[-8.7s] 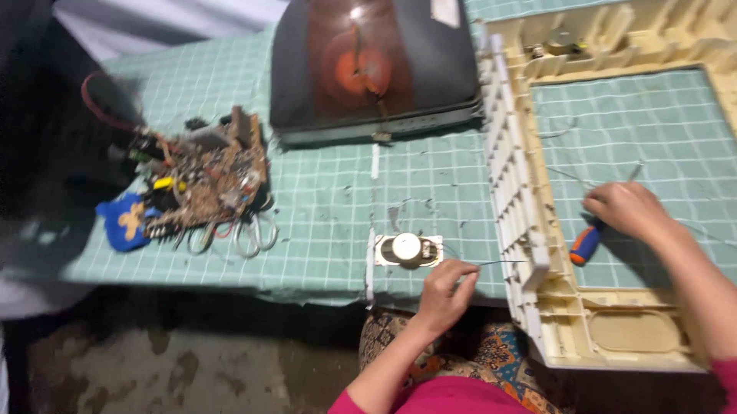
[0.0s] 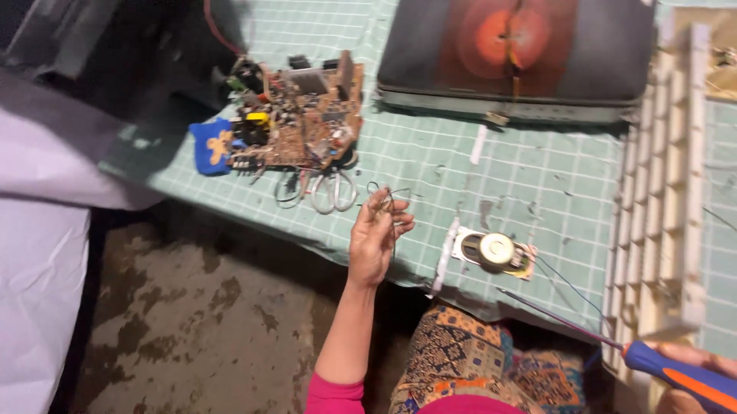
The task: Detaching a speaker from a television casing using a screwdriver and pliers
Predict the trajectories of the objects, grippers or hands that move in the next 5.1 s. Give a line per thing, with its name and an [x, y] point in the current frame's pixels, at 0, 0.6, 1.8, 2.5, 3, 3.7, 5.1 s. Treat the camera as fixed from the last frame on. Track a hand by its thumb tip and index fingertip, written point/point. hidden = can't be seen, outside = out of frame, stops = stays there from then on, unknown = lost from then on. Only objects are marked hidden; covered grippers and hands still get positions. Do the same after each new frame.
blue and orange screwdriver: [645, 358] [668, 399] [564, 377] [555, 320] [566, 302] stops
thin black wire piece: [386, 205] [401, 214] [423, 282] [473, 381] [477, 377] [437, 329] [425, 325]
left hand: [389, 219]/[385, 192] [396, 200]/[388, 202] [448, 298]/[456, 283] [480, 389]/[488, 376] [479, 389]/[488, 376] [429, 315]/[438, 305] [445, 336]/[450, 325]
right hand: [678, 397]/[719, 365] outside [526, 410]/[531, 387] [531, 356]/[525, 323] [542, 340]/[542, 305] [465, 412]/[454, 402] [523, 402]/[543, 369]

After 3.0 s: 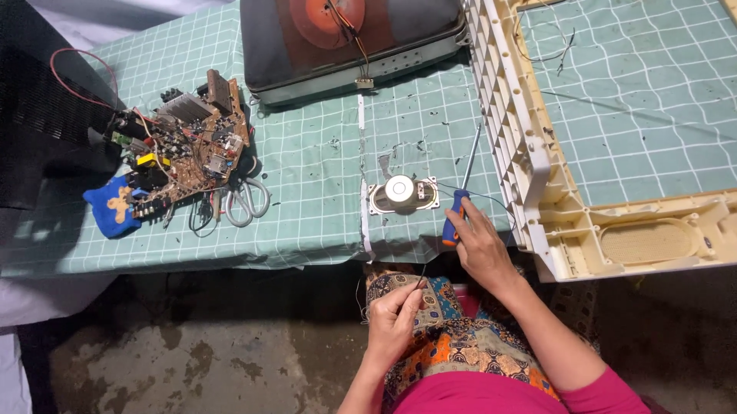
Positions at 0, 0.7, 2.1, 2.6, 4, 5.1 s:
thin black wire piece: [415, 287] [369, 265] [357, 265] [368, 264] [305, 270] [301, 275]
left hand: [419, 296]/[424, 283] [355, 254]/[361, 243] [376, 267]/[379, 256] [383, 267]/[387, 257] [313, 266]/[315, 255] [320, 272]/[323, 256]
right hand: [466, 240]/[451, 210] [418, 322]/[409, 320] [446, 283]/[449, 248] [437, 310]/[435, 316] [474, 334]/[490, 337] [520, 333]/[504, 300]

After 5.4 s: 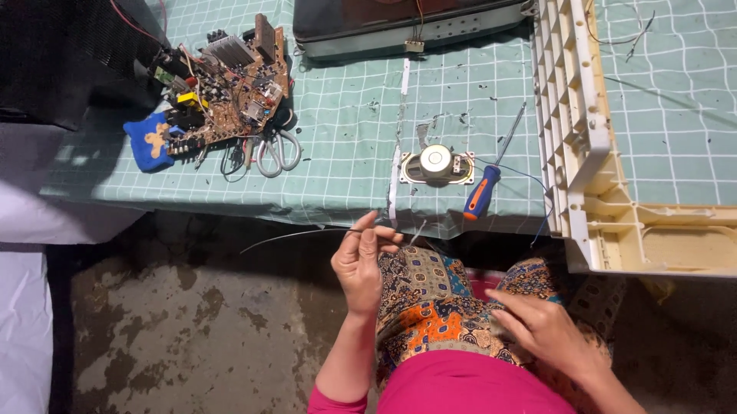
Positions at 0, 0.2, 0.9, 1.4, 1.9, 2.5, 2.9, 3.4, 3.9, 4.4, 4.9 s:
thin black wire piece: [346, 230] [372, 232] [410, 235] [428, 237] [473, 249] [479, 176] [476, 171] [467, 170] [454, 170] [450, 171] hidden
left hand: [373, 231]/[380, 218] [403, 238]/[411, 223] [424, 240]/[438, 228] [424, 231]/[436, 225] [479, 274]/[484, 280] [437, 186]/[431, 167] [447, 169]/[424, 137] [435, 171]/[422, 142] [440, 200]/[444, 188] stops
right hand: [498, 317]/[493, 292] [484, 298]/[481, 278] [457, 275]/[453, 273] [459, 269]/[453, 266] [474, 240]/[469, 215] [485, 181]/[477, 173] [485, 175]/[478, 169] [480, 175]/[472, 172] [465, 171]/[462, 172] [463, 171]/[457, 174] [460, 173]/[454, 177]

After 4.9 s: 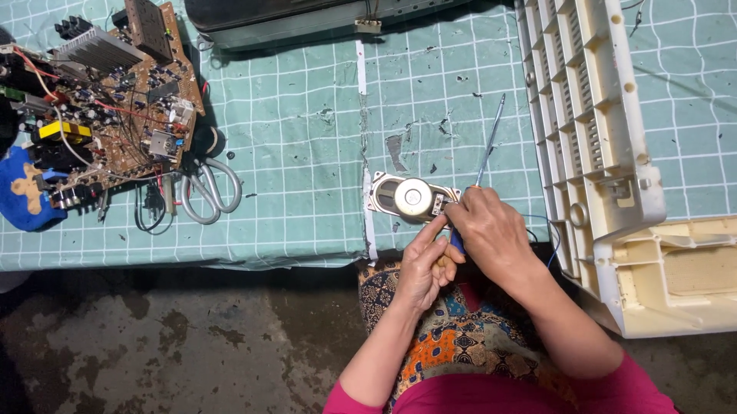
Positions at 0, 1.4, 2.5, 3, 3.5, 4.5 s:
left hand: [442, 239]/[441, 216] [457, 245]/[451, 221] [442, 236]/[449, 225] stops
right hand: [464, 208]/[456, 213] [466, 216]/[463, 221] [479, 214]/[467, 212] [467, 211]/[463, 210] [465, 215]/[459, 213] [461, 216]/[457, 218]

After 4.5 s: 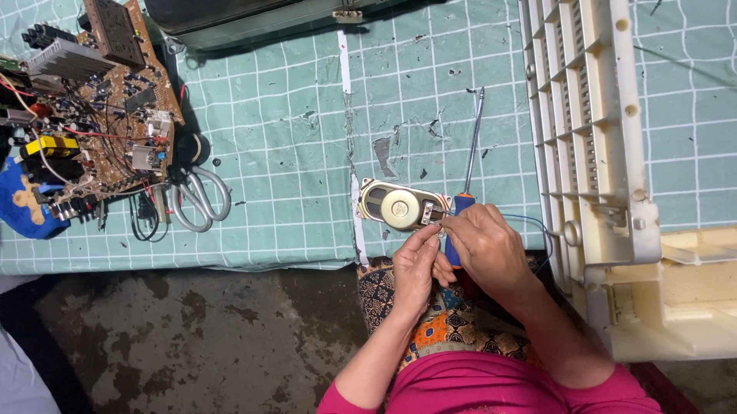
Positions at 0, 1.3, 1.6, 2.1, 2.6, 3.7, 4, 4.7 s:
thin black wire piece: [441, 225] [438, 230] [446, 244] [448, 226] [444, 219] [462, 292] [509, 301] [494, 304]
left hand: [432, 239]/[438, 226] [438, 242]/[435, 222] [440, 245]/[445, 232] [438, 243]/[435, 230] [437, 239]/[439, 220] [483, 314]/[495, 305] [510, 336]/[516, 336] [495, 331]/[505, 330]
right hand: [448, 222]/[444, 223] [445, 235]/[443, 234] [449, 250]/[449, 245] [461, 227]/[458, 225] [455, 222]/[454, 222] [478, 306]/[476, 300] [519, 319]/[525, 314] [494, 327]/[494, 323]

